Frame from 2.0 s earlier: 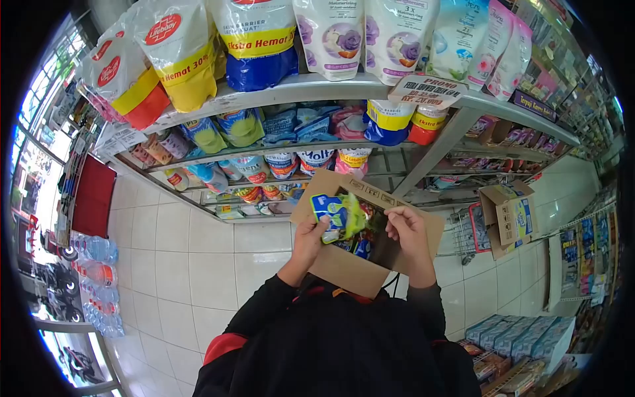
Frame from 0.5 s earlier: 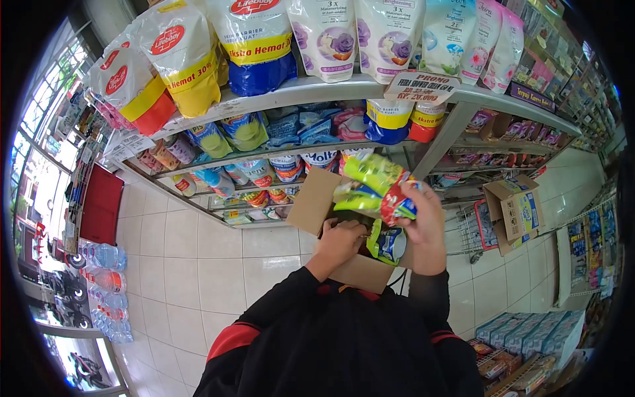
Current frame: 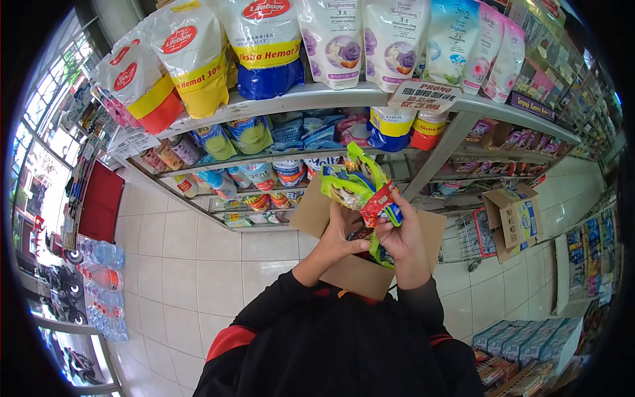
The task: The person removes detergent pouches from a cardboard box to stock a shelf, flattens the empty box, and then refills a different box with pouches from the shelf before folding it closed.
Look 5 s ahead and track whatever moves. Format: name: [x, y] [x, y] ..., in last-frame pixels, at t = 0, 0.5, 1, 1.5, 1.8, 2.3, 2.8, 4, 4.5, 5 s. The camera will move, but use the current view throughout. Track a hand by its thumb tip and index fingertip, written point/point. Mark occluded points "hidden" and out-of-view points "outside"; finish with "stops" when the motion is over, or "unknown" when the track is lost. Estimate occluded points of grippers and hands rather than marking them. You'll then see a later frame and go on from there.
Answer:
green detergent pouch bundle with red band: [361, 189] [341, 185] [337, 184] [326, 192] [325, 191] [313, 202] [308, 220] [300, 121] hidden hidden
left hand: [372, 243]/[349, 190] [342, 212]/[322, 181] [342, 217]/[311, 182] [353, 220]/[303, 191] [348, 221]/[307, 191] [274, 207]/[296, 180] [266, 192]/[284, 185] [224, 275]/[231, 269] [223, 307]/[228, 298] [226, 304]/[231, 295]
right hand: [398, 190]/[384, 192] [381, 197]/[359, 203] [376, 200]/[352, 206] [366, 206]/[348, 212] [365, 207]/[349, 216] [344, 231]/[356, 216] [342, 232]/[340, 227] [297, 111]/[302, 102] [290, 112]/[293, 104] [276, 121]/[279, 111]

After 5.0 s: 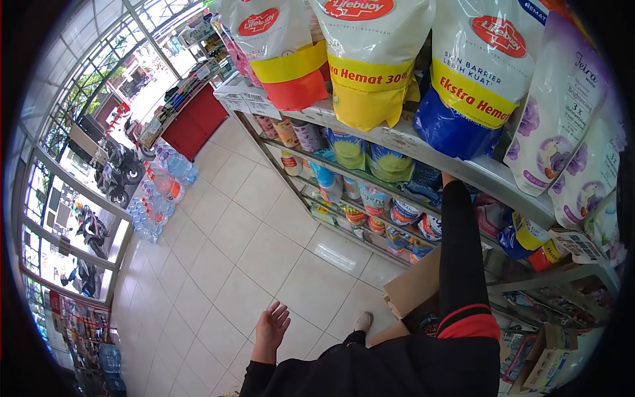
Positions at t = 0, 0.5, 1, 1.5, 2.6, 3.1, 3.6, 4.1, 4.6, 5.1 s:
green detergent pouch bundle with red band: [447, 345] [447, 345] [444, 341] [443, 333] [424, 345] [419, 347] [425, 363] [441, 353] [434, 358] [428, 364]
left hand: [269, 310]/[279, 302] [301, 294]/[312, 285] [384, 315]/[387, 297] [377, 334]/[387, 322] [398, 384]/[390, 330] [392, 375]/[381, 343] outside [388, 385]/[405, 334] [399, 377]/[412, 345] [393, 368]/[405, 333]
right hand: [422, 157]/[430, 148] [482, 238]/[491, 221] [449, 368]/[461, 365] [458, 355]/[463, 353] [451, 387]/[459, 381] [454, 373]/[460, 371] [476, 374]/[454, 346] [466, 367]/[474, 343] [480, 369]/[475, 343] [463, 368]/[471, 360]

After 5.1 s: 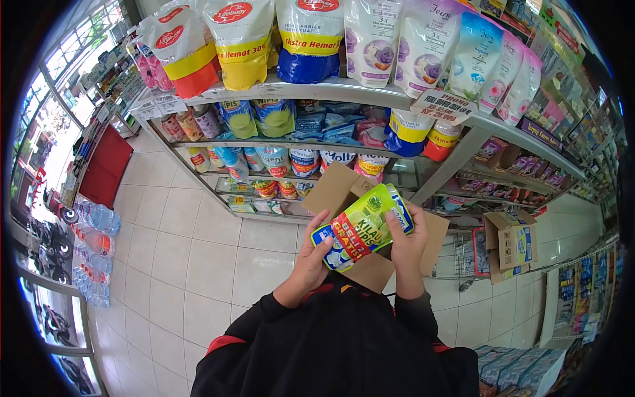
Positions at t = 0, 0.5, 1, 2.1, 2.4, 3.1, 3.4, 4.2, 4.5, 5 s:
green detergent pouch bundle with red band: [361, 228] [355, 221] [336, 161] [311, 123] [308, 120] [306, 115] stops
green detergent pouch bundle with red band: hidden hidden [370, 235] [370, 235] [370, 235] [370, 235] [370, 235] [384, 214] [368, 208] [371, 176]
cardboard box with green and blue print: [371, 230] [371, 230] [371, 230] [371, 230] [371, 230] [371, 230] [371, 230] [371, 230] [367, 218] [359, 212]
left hand: [331, 237]/[327, 212] [334, 234]/[329, 212] [311, 223]/[290, 198] [232, 241]/[224, 238] [235, 242]/[226, 239] [275, 232]/[275, 224] [314, 237]/[312, 226] [323, 249]/[322, 240] [316, 221]/[323, 223] [324, 215]/[329, 216]
right hand: [391, 213]/[396, 209] [396, 204]/[393, 200] [347, 158]/[344, 153] [317, 113]/[318, 112] [313, 111]/[315, 107] [404, 202]/[397, 197] [396, 241]/[390, 235] [374, 223]/[370, 221] [380, 207]/[374, 202] [396, 170]/[398, 169]

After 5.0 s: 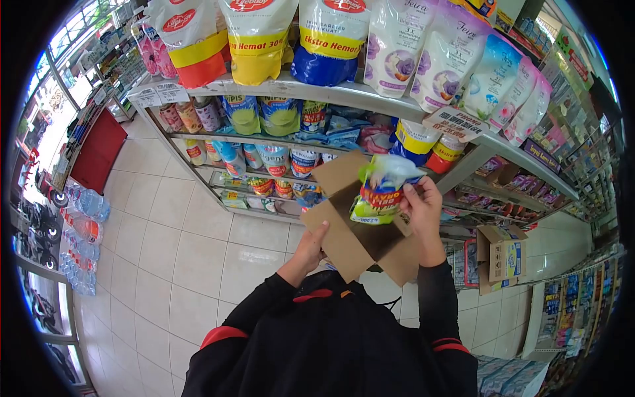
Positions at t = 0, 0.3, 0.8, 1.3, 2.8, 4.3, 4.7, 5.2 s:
green detergent pouch bundle with red band: [382, 189] [389, 193] [342, 202] [337, 215] [368, 150] [363, 78] hidden hidden
cardboard box with green and blue print: [361, 220] [359, 219] [356, 222] [356, 222] [331, 204] [350, 198] [347, 194] [347, 193]
left hand: [327, 222]/[330, 222] [318, 225]/[304, 213] [310, 199]/[344, 195] [306, 200]/[339, 201] [351, 224]/[338, 198] [353, 227]/[347, 223] stops
right hand: [407, 185]/[408, 183] [416, 179]/[416, 178] [360, 176]/[368, 158] [353, 183]/[344, 174] [370, 132]/[367, 132] [348, 86]/[359, 81] [337, 87]/[344, 79] [334, 102]/[336, 91]

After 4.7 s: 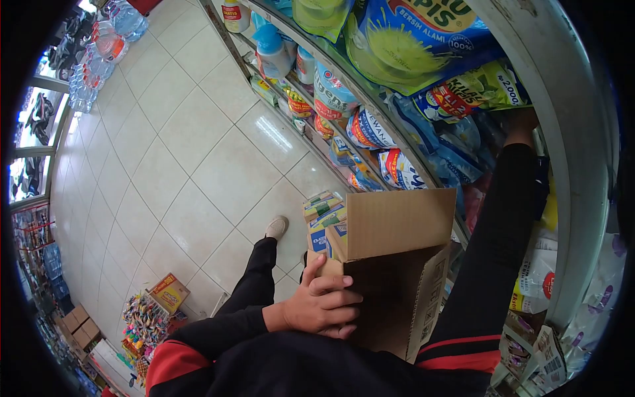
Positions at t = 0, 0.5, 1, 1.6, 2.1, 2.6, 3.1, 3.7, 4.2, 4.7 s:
cardboard box with green and blue print: [385, 273] [386, 278] [393, 350] outside outside outside outside outside outside [379, 392]
left hand: [353, 324]/[351, 313] [355, 325]/[353, 315] [338, 347]/[351, 327] [340, 392]/[346, 386] [322, 348]/[329, 336] [310, 286]/[312, 285] [320, 379]/[335, 379] outside [357, 380]/[394, 370] [357, 377]/[394, 365]
right hand: [500, 82]/[515, 81] [485, 98]/[498, 86] [497, 312]/[506, 293] outside outside [363, 396]/[400, 392] outside [392, 362]/[414, 357] [394, 358]/[421, 343] [389, 351]/[412, 344]

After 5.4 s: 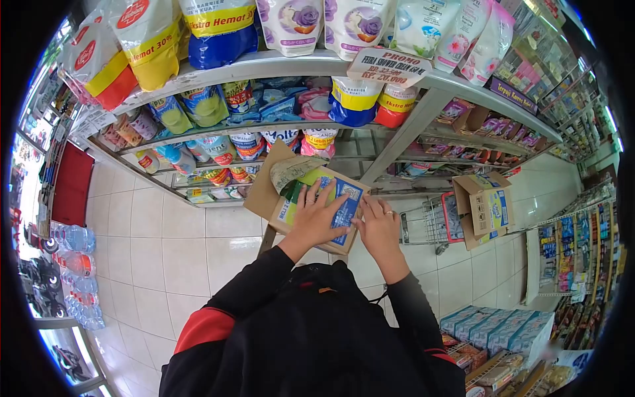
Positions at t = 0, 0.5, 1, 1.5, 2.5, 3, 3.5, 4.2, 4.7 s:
cardboard box with green and blue print: [313, 203] [309, 206] [306, 203] [307, 201] [324, 199] [319, 198] [313, 199] [303, 198] [295, 197]
strip of clear printed packing tape: hidden hidden [343, 218] [365, 224] [362, 243] [382, 218] [371, 216] hidden hidden
right hand: [359, 221]/[365, 203] [355, 218]/[360, 216] [343, 214]/[342, 191] [375, 219]/[374, 208] [393, 253]/[394, 256] [415, 216]/[410, 223] [411, 195]/[410, 208] [355, 218]/[359, 199] [331, 226]/[343, 188]

